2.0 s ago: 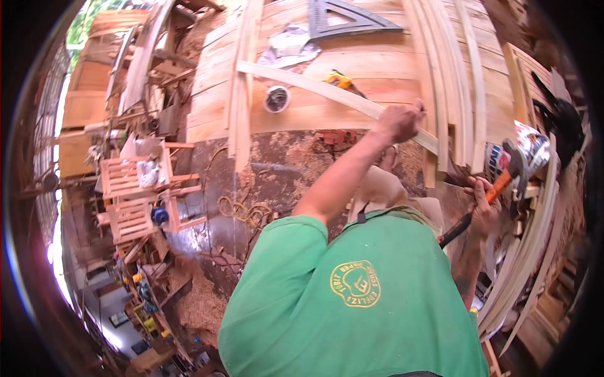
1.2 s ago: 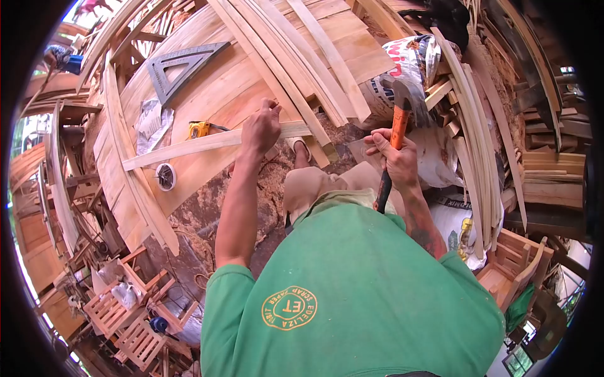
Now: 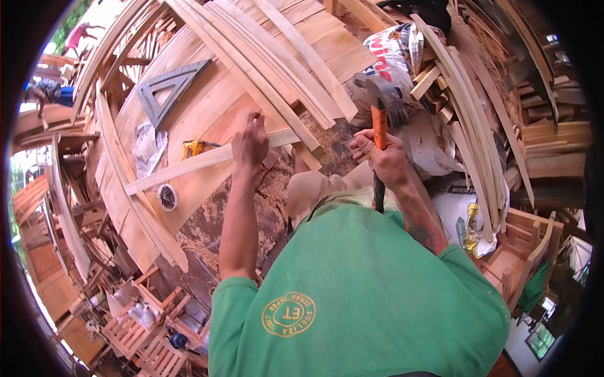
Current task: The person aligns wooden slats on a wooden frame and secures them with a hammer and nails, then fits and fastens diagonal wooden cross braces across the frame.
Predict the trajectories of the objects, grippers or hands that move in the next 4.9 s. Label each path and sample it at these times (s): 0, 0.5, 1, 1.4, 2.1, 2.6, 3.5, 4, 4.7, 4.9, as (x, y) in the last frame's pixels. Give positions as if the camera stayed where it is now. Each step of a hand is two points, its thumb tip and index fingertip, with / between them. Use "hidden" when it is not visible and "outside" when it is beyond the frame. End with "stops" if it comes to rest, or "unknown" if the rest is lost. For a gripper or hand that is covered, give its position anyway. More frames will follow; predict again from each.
claw hammer with orange and black handle: (379, 132) (369, 136) (370, 129) (375, 126) (376, 125) (374, 127) (371, 144) (341, 149) (351, 151) (351, 145)
left hand: (261, 116)/(257, 116) (278, 113)/(271, 113) (279, 112)/(273, 112) (278, 112)/(273, 113) (278, 113)/(274, 114) (278, 113)/(273, 112) (283, 132)/(283, 128) (284, 135)/(285, 130) (278, 136)/(278, 125) (251, 123)/(250, 111)
right hand: (360, 134)/(356, 133) (352, 137)/(349, 138) (354, 133)/(351, 134) (357, 132)/(353, 132) (357, 129)/(354, 130) (354, 130)/(351, 130) (374, 148)/(364, 150) (346, 151)/(332, 156) (357, 150)/(353, 169) (361, 145)/(355, 167)

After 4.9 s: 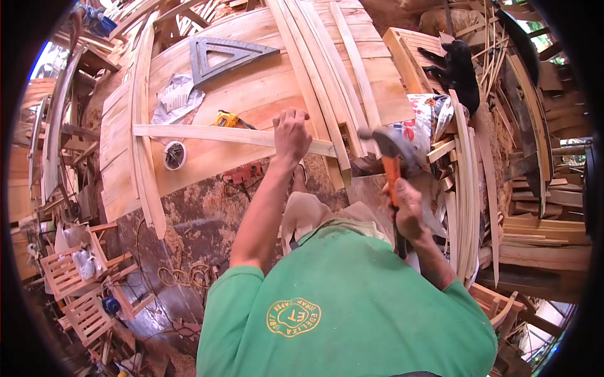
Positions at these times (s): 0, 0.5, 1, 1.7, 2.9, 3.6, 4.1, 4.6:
claw hammer with orange and black handle: (392, 175) (395, 176) (363, 171) (363, 171) (357, 165) (420, 182) (403, 154) (382, 122)
flat pale wooden slat: (235, 135) (236, 137) (236, 136) (235, 136) (233, 136) (241, 134) (233, 134) (218, 135)
left hand: (301, 123)/(305, 112) (305, 130)/(304, 132) (304, 126)/(305, 129) (304, 126)/(305, 128) (303, 124)/(304, 126) (322, 140)/(319, 124) (306, 154)/(313, 136) (188, 177)/(178, 174)
right hand: (402, 178)/(386, 194) (398, 184)/(380, 189) (367, 176)/(366, 186) (371, 181)/(370, 189) (364, 166)/(362, 183) (431, 186)/(413, 204) (407, 148)/(396, 167) (372, 127)/(376, 138)

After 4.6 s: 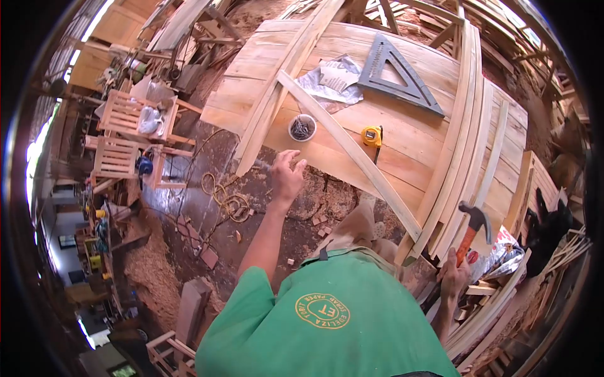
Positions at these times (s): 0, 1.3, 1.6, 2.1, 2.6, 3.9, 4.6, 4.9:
claw hammer with orange and black handle: (464, 247) (357, 86) stops
flat pale wooden slat: (353, 150) (318, 107) (317, 108) (323, 113) (327, 114) (330, 126) (343, 133) (343, 133)
left hand: (304, 161)/(298, 151) (290, 82)/(296, 84) (265, 98)/(259, 87) (246, 160)/(245, 166) (247, 163)/(242, 167) (288, 78)/(283, 75) (281, 77)/(272, 69) (282, 76)/(279, 73)
right hand: (455, 248)/(450, 257) (291, 76)/(296, 74) (291, 79)/(293, 74) (292, 79)/(294, 75) (292, 80)/(295, 76) (298, 80)/(306, 76) (297, 126)/(298, 122) (282, 71)/(285, 70)

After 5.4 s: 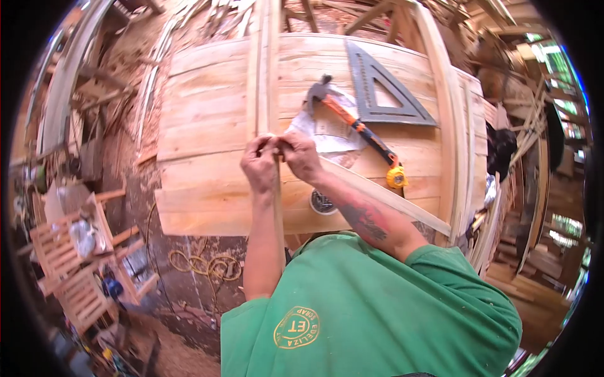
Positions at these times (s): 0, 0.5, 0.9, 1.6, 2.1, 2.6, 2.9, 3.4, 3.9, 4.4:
claw hammer with orange and black handle: (353, 122) (353, 122) (352, 122) (332, 150) (319, 152) (345, 184) (348, 178) (342, 174) (314, 161) (317, 170)
flat pale wooden slat: (368, 187) (368, 187) (368, 187) (368, 187) (368, 187) (368, 187) (360, 177) (356, 174) (359, 175) (362, 175)
left hand: (273, 135)/(273, 133) (269, 140)/(270, 138) (276, 141)/(275, 138) (272, 141)/(271, 141) (270, 140)/(269, 140) (273, 144)/(271, 139) (308, 184)/(298, 160) stops
right hand: (279, 138)/(275, 137) (296, 124)/(293, 124) (337, 116)/(344, 106) (337, 157)/(329, 170) (323, 161)/(319, 177) (345, 186)/(346, 193) (348, 181)/(347, 194) (336, 187)/(330, 187) (319, 173)/(315, 185) (311, 181)/(315, 181)

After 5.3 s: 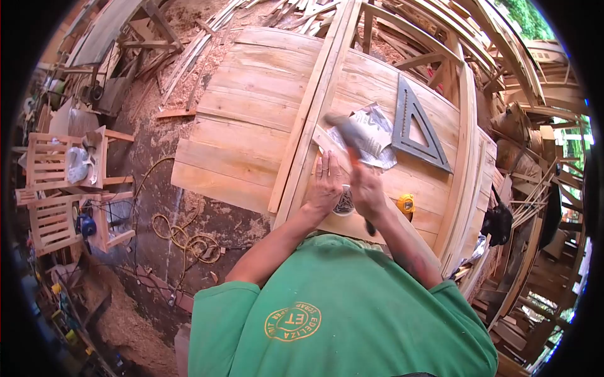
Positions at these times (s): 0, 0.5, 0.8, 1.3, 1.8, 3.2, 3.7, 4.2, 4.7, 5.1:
claw hammer with orange and black handle: (356, 161) (355, 160) (360, 164) (433, 197) stops
flat pale wooden slat: hidden hidden hidden (474, 209) (474, 209) (495, 242) (463, 263) (423, 259) (363, 210) (353, 231)
small white cup of nails: (343, 201) (343, 201) (343, 201) (341, 200) (339, 184) (371, 141) (363, 133) stops
left hand: (335, 177)/(333, 155) (335, 176)/(334, 154) (334, 176)/(333, 154) (350, 214)/(347, 183) (363, 207)/(373, 170) (432, 194)/(430, 176) (475, 212)/(503, 208) (333, 256)/(331, 250) (283, 260)/(273, 248) (276, 273)/(253, 263)
right hand: (352, 161)/(348, 181) (357, 156)/(355, 171) (361, 153)/(361, 175) (432, 197)/(439, 197) (429, 243)/(439, 238) (488, 283)/(483, 279) (498, 313)/(493, 305) (473, 265)/(465, 263) (442, 182)/(443, 177) (433, 206)/(439, 193)

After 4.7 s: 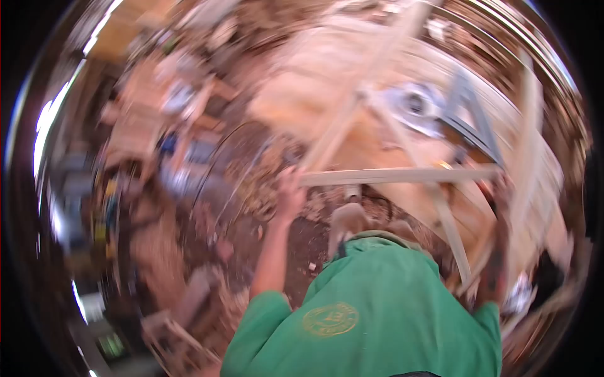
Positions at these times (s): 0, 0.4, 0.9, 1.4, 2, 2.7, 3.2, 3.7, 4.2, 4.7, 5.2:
claw hammer with orange and black handle: (477, 188) (474, 185) (512, 222) (475, 135) (463, 133) stops
flat pale wooden slat: (401, 175) (379, 179) (378, 169) (392, 165) (399, 166) (410, 180) (414, 180) (415, 186) (428, 185) (427, 183) (409, 179)
left hand: (306, 184)/(300, 165) (295, 194)/(280, 178) (299, 181)/(288, 167) (316, 181)/(302, 163) (311, 177)/(302, 157) (308, 177)/(294, 156) (311, 175)/(295, 162) (318, 169)/(320, 152) (314, 175)/(315, 165) (321, 178)/(316, 163) (314, 174)/(310, 153)
right hand: (492, 175)/(494, 172) (475, 192)/(484, 181) (523, 227)/(526, 217) (482, 145)/(487, 142) (421, 157)/(424, 135) (423, 192)/(428, 174) (432, 183)/(424, 173) (429, 195)/(439, 172) (458, 192)/(466, 181) (458, 168)/(463, 176) (460, 168)/(464, 177)

